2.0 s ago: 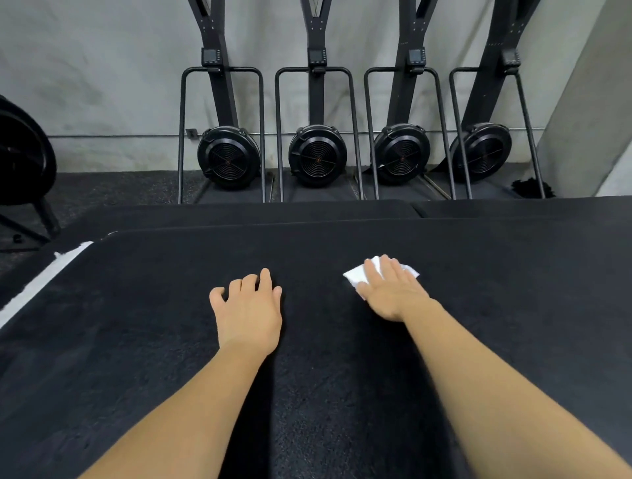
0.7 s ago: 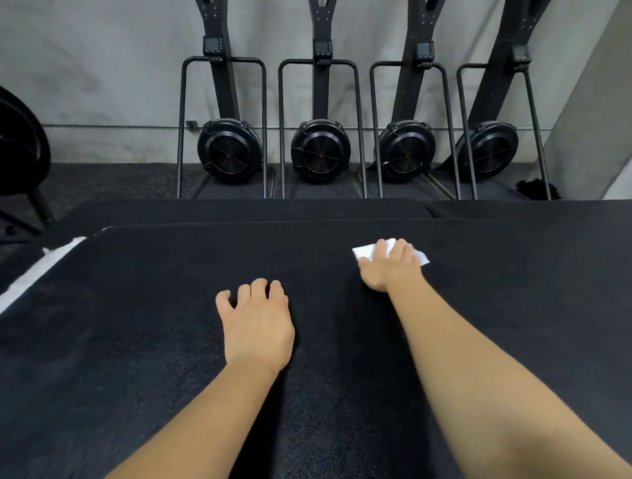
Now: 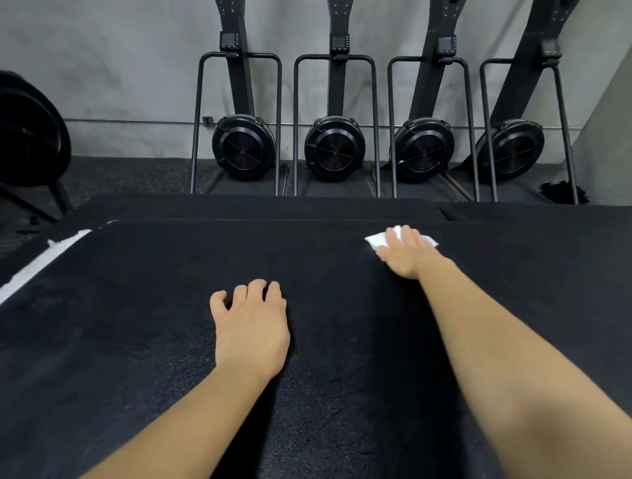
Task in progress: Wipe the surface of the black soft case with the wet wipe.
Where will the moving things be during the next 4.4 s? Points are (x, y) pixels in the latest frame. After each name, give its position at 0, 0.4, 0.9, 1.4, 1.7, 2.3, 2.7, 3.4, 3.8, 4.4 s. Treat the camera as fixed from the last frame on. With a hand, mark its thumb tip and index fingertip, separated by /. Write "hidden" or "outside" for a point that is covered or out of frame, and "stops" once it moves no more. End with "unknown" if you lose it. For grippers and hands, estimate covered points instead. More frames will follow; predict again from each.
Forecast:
white wet wipe: (400, 239) (347, 238) (367, 226) (372, 259) (341, 308) (450, 239) (439, 247) (424, 241) (496, 233) (418, 276)
left hand: (275, 295)/(274, 281) (277, 295)/(275, 280) (277, 296)/(276, 280) (276, 296)/(275, 280) (271, 300)/(274, 287) (384, 280)/(374, 284) (385, 283)/(375, 275) (381, 283)/(374, 273) (382, 288)/(372, 264) (384, 285)/(368, 267)
right hand: (382, 247)/(390, 231) (324, 246)/(340, 227) (350, 232)/(357, 222) (353, 272)/(359, 246) (328, 331)/(323, 293) (431, 246)/(436, 228) (419, 254)/(426, 233) (408, 249)/(406, 229) (479, 238)/(484, 225) (409, 291)/(399, 263)

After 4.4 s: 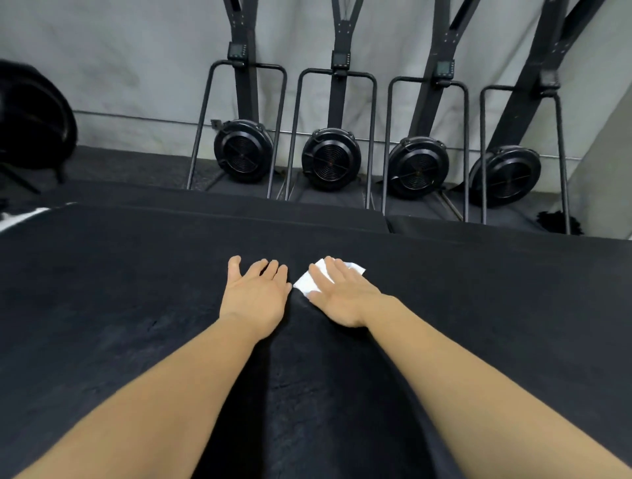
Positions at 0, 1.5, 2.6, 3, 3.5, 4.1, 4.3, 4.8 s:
white wet wipe: (326, 277) (395, 273) (404, 305) (383, 327) (317, 362) (389, 342) (329, 392) (338, 402)
left hand: (285, 280)/(282, 264) (282, 280)/(283, 261) (255, 345)/(249, 317) (256, 343)/(249, 319) (253, 344)/(250, 318) (255, 343)/(251, 317) (240, 348)/(234, 316) (230, 432)/(221, 384)
right hand: (311, 289)/(314, 264) (375, 279)/(383, 258) (383, 314)/(393, 286) (359, 338)/(373, 304) (296, 385)/(305, 335) (360, 351)/(379, 316) (296, 414)/(321, 358) (311, 426)/(323, 366)

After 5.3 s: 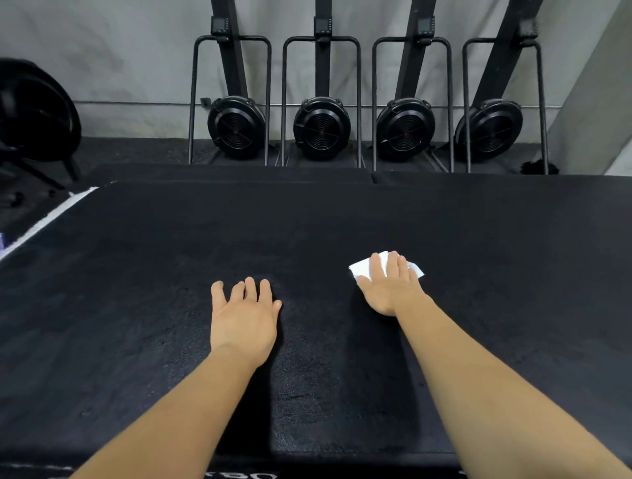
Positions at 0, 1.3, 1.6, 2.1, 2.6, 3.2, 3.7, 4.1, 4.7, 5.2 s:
white wet wipe: (385, 268) (373, 276) (321, 321) (381, 283) (336, 329) (382, 334) (342, 364) (343, 381) (365, 379) (355, 420)
left hand: (273, 299)/(261, 276) (272, 298)/(262, 275) (271, 298)/(261, 279) (270, 298)/(262, 277) (268, 299)/(259, 276) (256, 350)/(239, 321) (258, 350)/(239, 319) (251, 352)/(237, 321) (254, 352)/(238, 321) (249, 382)/(250, 379)
right hand: (362, 275)/(376, 253) (348, 282)/(364, 258) (297, 338)/(311, 299) (361, 294)/(372, 267) (309, 345)/(329, 306) (363, 350)/(368, 311) (312, 382)/(334, 335) (322, 406)/(327, 352) (334, 393)/(359, 347) (332, 448)/(332, 386)

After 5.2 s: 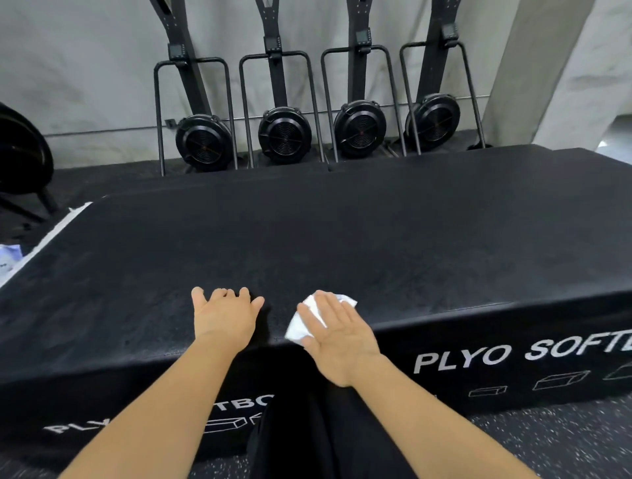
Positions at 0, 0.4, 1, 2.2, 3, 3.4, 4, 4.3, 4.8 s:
white wet wipe: (318, 315) (379, 302) (320, 313) (384, 296) (346, 299) (405, 249) (344, 290) (368, 257) (370, 253)
left hand: (243, 306)/(244, 306) (258, 303)/(243, 289) (258, 301)/(247, 300) (309, 279)/(297, 290) (308, 280)/(298, 289) (311, 281)/(299, 280) stops
right hand: (304, 331)/(301, 298) (360, 313)/(367, 283) (309, 328)/(305, 296) (374, 311)/(366, 283) (337, 314)/(334, 283) (392, 258)/(392, 240) (335, 306)/(333, 277) (358, 269)/(355, 248) (354, 261)/(361, 241)

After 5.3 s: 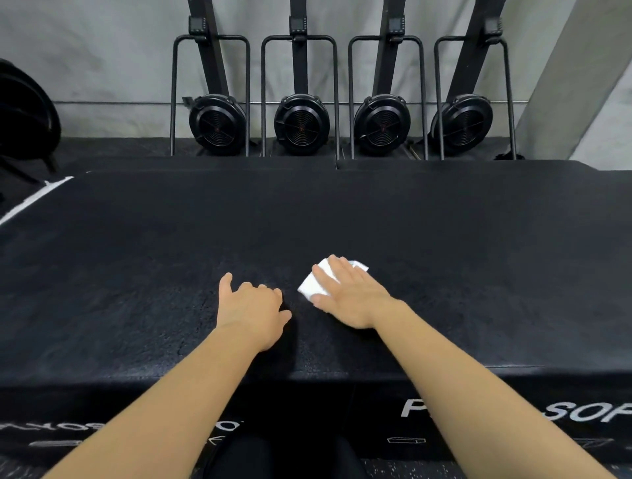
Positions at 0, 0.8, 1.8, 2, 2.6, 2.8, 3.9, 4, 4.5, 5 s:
white wet wipe: (330, 278) (332, 284) (343, 243) (320, 253) (366, 217) (327, 231) (319, 220) (323, 215) (380, 200) (327, 214)
left hand: (287, 303)/(276, 291) (289, 298)/(277, 301) (294, 224)/(288, 223) (290, 229)/(287, 225) (294, 229)/(289, 220) (294, 229)/(290, 219) (293, 227)/(289, 216) (293, 228)/(289, 216) (293, 228)/(289, 215) (287, 208)/(284, 214)
right hand: (315, 293)/(316, 264) (314, 299)/(319, 268) (327, 254)/(332, 231) (312, 268)/(309, 241) (347, 221)/(360, 205) (312, 239)/(319, 219) (304, 229)/(311, 210) (309, 223)/(315, 205) (359, 204)/(372, 193) (313, 223)/(318, 205)

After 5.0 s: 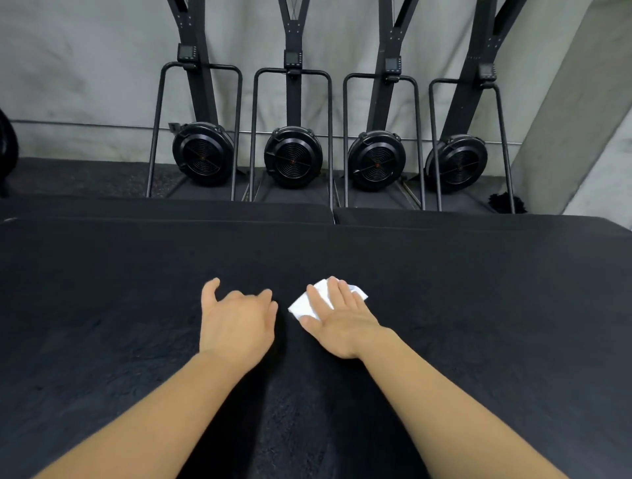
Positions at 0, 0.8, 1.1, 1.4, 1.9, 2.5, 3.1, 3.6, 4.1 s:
white wet wipe: (326, 298) (357, 272) (307, 280) (348, 258) (345, 269) (360, 241) (298, 254) (372, 232) (324, 266)
left hand: (269, 298)/(265, 300) (269, 269)/(263, 275) (267, 272)/(264, 273) (267, 271)/(263, 271) (268, 269)/(264, 271) (266, 270)/(263, 279) (270, 272)/(267, 274) (270, 273)/(265, 258) (270, 271)/(265, 265)
right hand: (306, 313)/(313, 283) (337, 277)/(346, 256) (296, 292)/(298, 272) (335, 264)/(339, 246) (326, 274)/(339, 253) (343, 246)/(351, 232) (281, 264)/(284, 244) (355, 233)/(364, 223) (309, 280)/(310, 256)

